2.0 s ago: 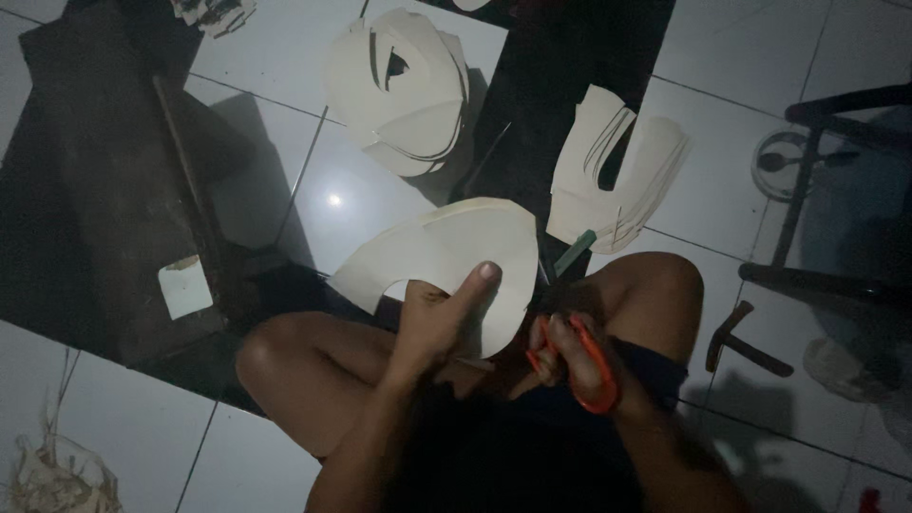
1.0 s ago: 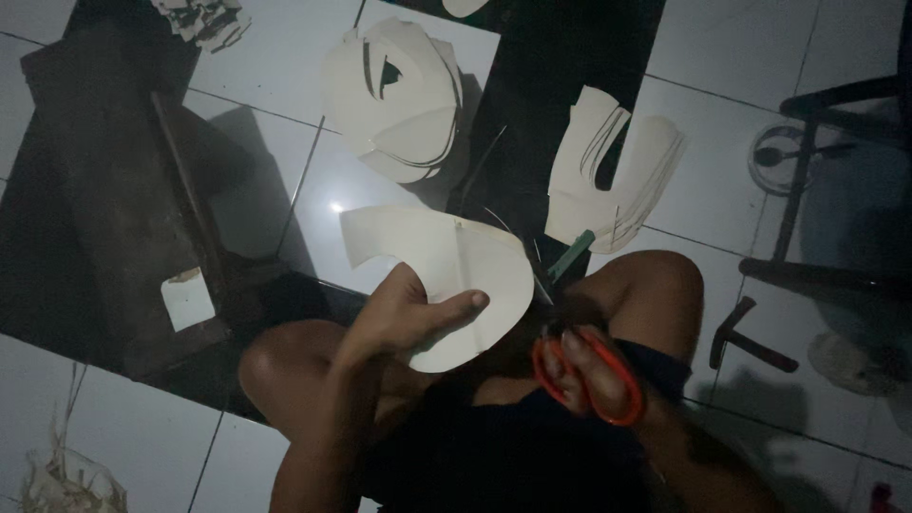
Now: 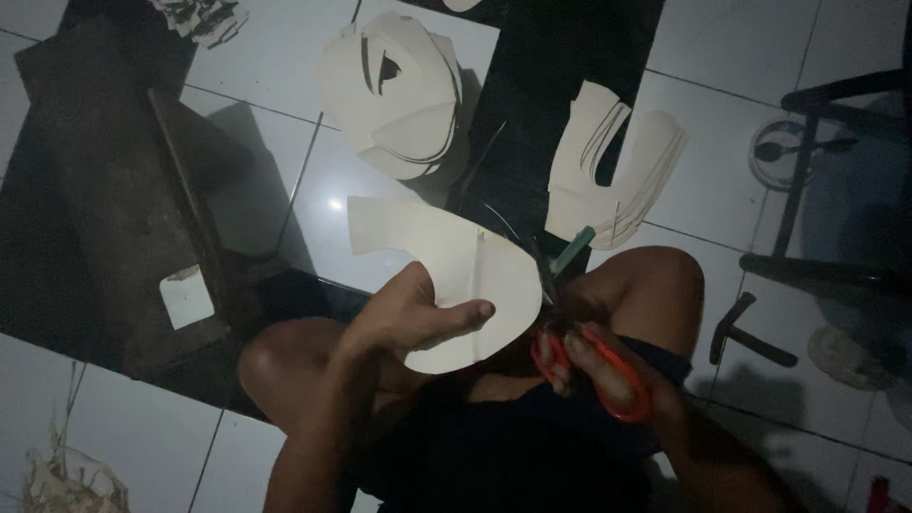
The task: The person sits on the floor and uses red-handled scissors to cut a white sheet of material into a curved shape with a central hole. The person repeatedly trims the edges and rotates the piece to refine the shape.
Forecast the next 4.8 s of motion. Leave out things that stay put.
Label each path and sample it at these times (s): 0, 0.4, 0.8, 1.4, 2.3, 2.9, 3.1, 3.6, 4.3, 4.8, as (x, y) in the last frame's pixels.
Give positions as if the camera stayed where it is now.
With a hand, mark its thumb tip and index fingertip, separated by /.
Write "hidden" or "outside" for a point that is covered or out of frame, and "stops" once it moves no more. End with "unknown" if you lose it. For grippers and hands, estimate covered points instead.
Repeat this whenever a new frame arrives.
red-handled scissors: (567, 339) (576, 341) (579, 351) (565, 342) (566, 339) (563, 351) (561, 339) (559, 348) (557, 343) (582, 351)
white U-shaped sheet piece: (463, 278) (457, 278) (457, 259) (464, 239) (480, 258) (471, 258) (493, 279) (494, 281) (514, 312) (493, 296)
left hand: (486, 311)/(476, 297) (485, 320)/(475, 299) (475, 268)/(457, 254) (511, 282)/(475, 223) (521, 289)/(481, 241) (492, 268)/(433, 210) (519, 289)/(484, 229) (501, 265)/(473, 213) (514, 276)/(495, 231) (497, 279)/(442, 229)
right hand: (565, 330)/(548, 363) (568, 338)/(567, 372) (566, 353)/(571, 376) (535, 347)/(532, 338) (540, 343)/(543, 343) (539, 349)/(546, 330) (540, 341)/(546, 328) (535, 343)/(535, 330) (533, 331)/(527, 321) (543, 347)/(527, 337)

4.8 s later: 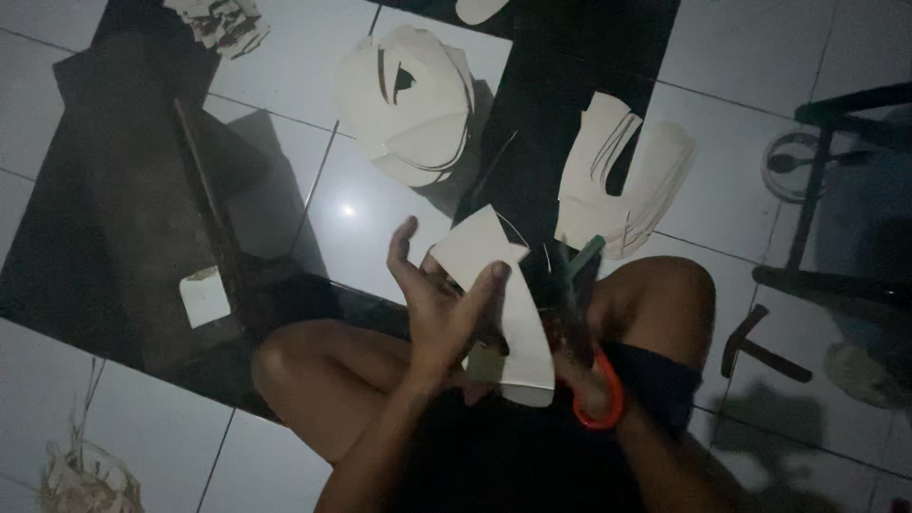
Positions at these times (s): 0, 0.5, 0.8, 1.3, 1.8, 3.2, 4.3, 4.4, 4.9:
red-handled scissors: (590, 359) (620, 308) (665, 363) (694, 387) stops
white U-shaped sheet piece: (502, 302) (479, 202) (438, 50) (423, 102) (406, 118) stops
white U-shaped sheet piece: (617, 200) (617, 200) (617, 200) (617, 200) (619, 179) (489, 284) (462, 254) stops
left hand: (506, 285)/(453, 235) (480, 269)/(471, 236) (439, 108)/(425, 40) (439, 132)/(420, 91) (492, 279)/(492, 261) (500, 321)/(488, 311) (446, 262)/(472, 288) stops
right hand: (551, 354)/(535, 344) (612, 328)/(625, 311) (670, 390)/(685, 369) (649, 329)/(655, 313) (576, 227)/(600, 200) (512, 327)/(514, 294) (530, 278)/(548, 214) stops

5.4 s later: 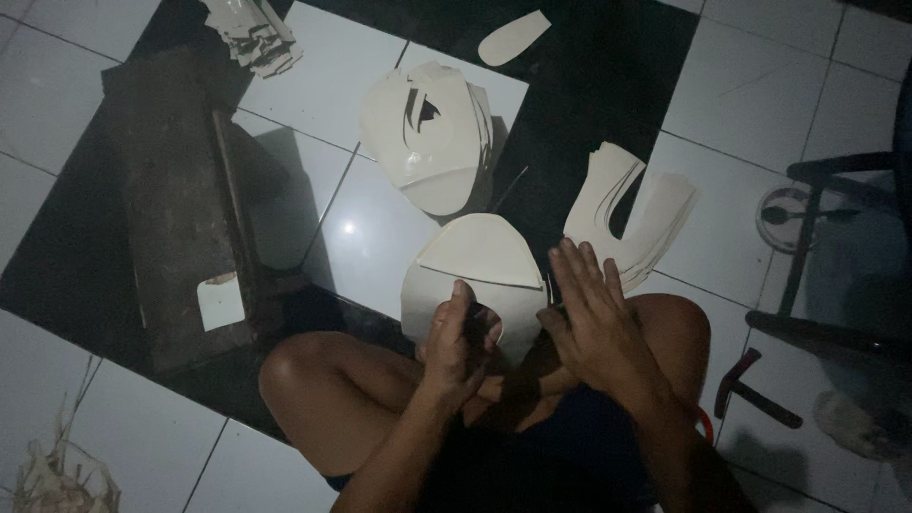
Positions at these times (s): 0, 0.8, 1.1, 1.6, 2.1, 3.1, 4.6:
red-handled scissors: (704, 423) (704, 423) (704, 423) (704, 423) hidden hidden (666, 458)
white U-shaped sheet piece: (476, 278) (477, 284) (475, 287) (522, 282) (529, 271) (514, 268) (459, 269)
left hand: (457, 282)/(478, 308) (484, 303)/(514, 310) (511, 314)/(507, 301) (541, 398)/(544, 321) (547, 399)/(550, 319) (539, 364)/(521, 294) (478, 272)/(497, 273)
right hand: (541, 310)/(560, 253) (540, 308)/(544, 281) (536, 305)/(542, 283) (560, 293)/(560, 287) (573, 282)/(570, 275) (547, 287)/(563, 228) (667, 460)/(673, 460)

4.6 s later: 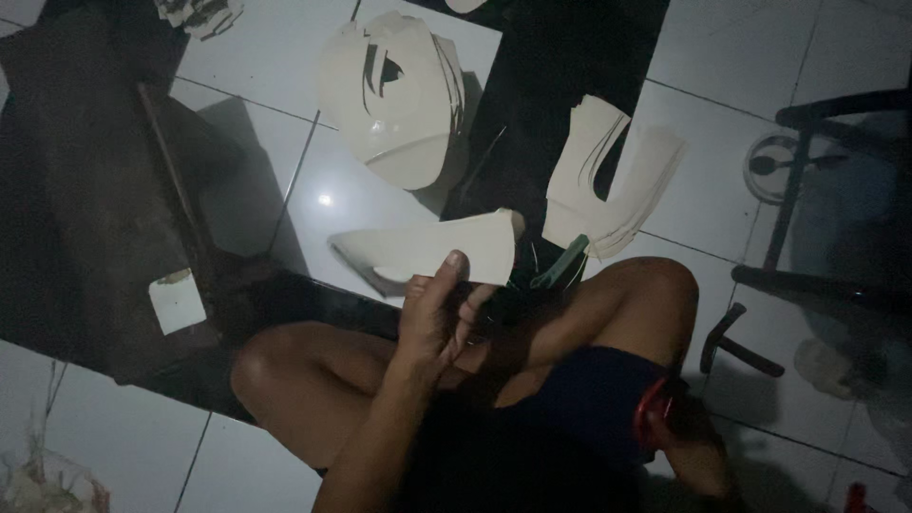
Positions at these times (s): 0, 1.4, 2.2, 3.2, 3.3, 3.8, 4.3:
red-handled scissors: (653, 413) (555, 332) (554, 340) (555, 332) (555, 331) (555, 351) (555, 355)
white U-shaped sheet piece: (435, 249) (439, 274) (435, 263) (430, 276) (430, 275) (390, 227) (416, 220)
left hand: (455, 252)/(476, 250) (509, 272)/(518, 264) (491, 259)/(498, 254) (504, 268)/(513, 262) (502, 268)/(511, 263) (465, 289)/(433, 241) (470, 308)/(439, 230)
right hand: (653, 414)/(659, 414) (524, 333)/(522, 339) (523, 342)/(528, 358) (524, 336)/(526, 350) (528, 335)/(528, 350) (528, 369)/(529, 379) (520, 369)/(526, 367)

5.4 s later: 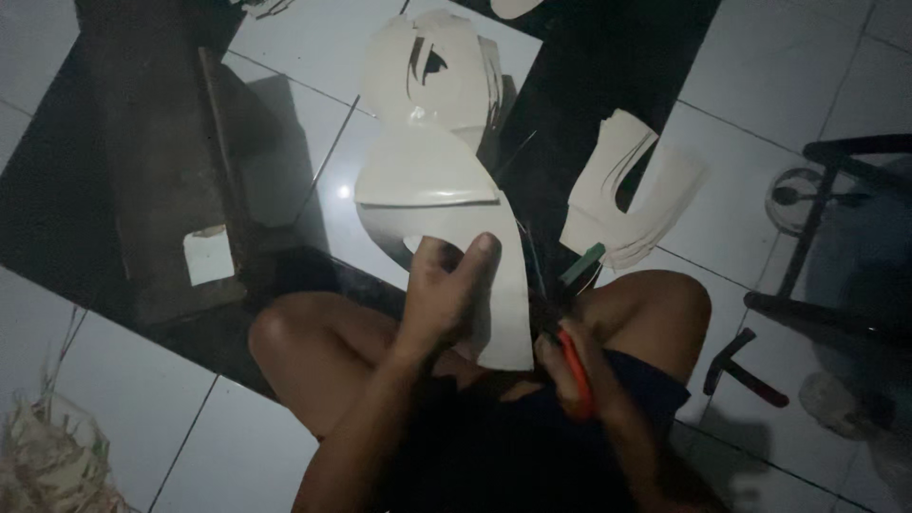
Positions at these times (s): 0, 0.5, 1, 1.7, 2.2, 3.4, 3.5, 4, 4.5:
red-handled scissors: (561, 339) (560, 335) (565, 334) (563, 346) (571, 333) (565, 354) (566, 353) stops
white U-shaped sheet piece: (449, 221) (461, 234) (477, 245) (469, 240) (486, 252) (463, 244) (466, 239) stops
left hand: (489, 238)/(486, 221) (512, 257)/(501, 253) (517, 264)/(519, 265) (509, 267)/(507, 267) (520, 287)/(514, 279) (480, 252)/(478, 257) (478, 251)/(477, 256) (493, 265)/(481, 263) (492, 272)/(477, 273)
right hand: (542, 341)/(541, 353) (536, 326)/(538, 344) (541, 332)/(536, 353) (543, 335)/(533, 356) (552, 322)/(540, 347) (563, 342)/(557, 378) (562, 342)/(555, 373) (553, 334)/(536, 355) (558, 347)/(554, 378)

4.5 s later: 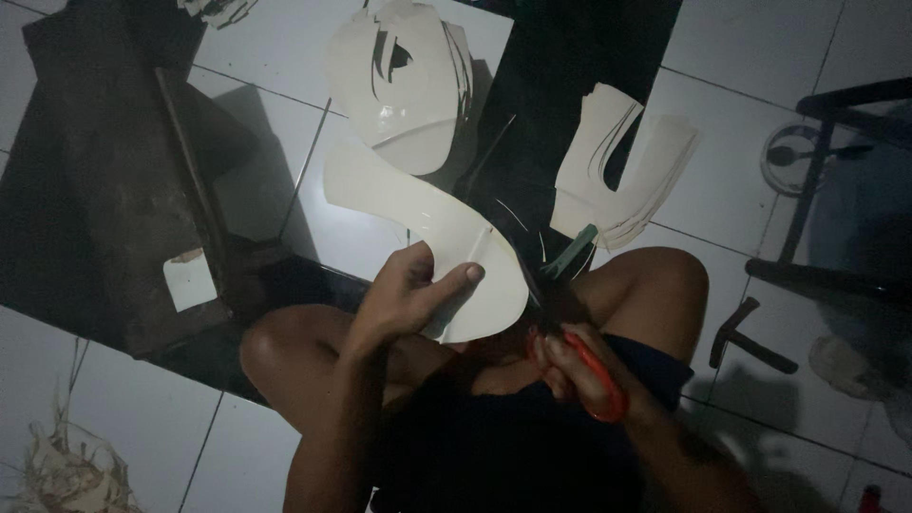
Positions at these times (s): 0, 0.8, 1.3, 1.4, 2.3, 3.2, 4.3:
red-handled scissors: (567, 342) (563, 339) (561, 344) (560, 339) (558, 336) (559, 322) (581, 325)
white U-shaped sheet piece: (453, 239) (463, 244) (461, 236) (472, 243) (477, 247) (501, 278) (485, 262)
left hand: (475, 270)/(462, 270) (494, 280)/(482, 268) (503, 279)/(477, 242) (513, 284)/(486, 233) (501, 274)/(478, 224) (530, 291)/(504, 240) (500, 296)/(512, 277)
right hand: (550, 337)/(549, 368) (533, 346)/(533, 359) (531, 349)/(532, 351) (530, 345)/(528, 348) (538, 340)/(537, 342) (544, 319)/(534, 310) (551, 335)/(549, 332)

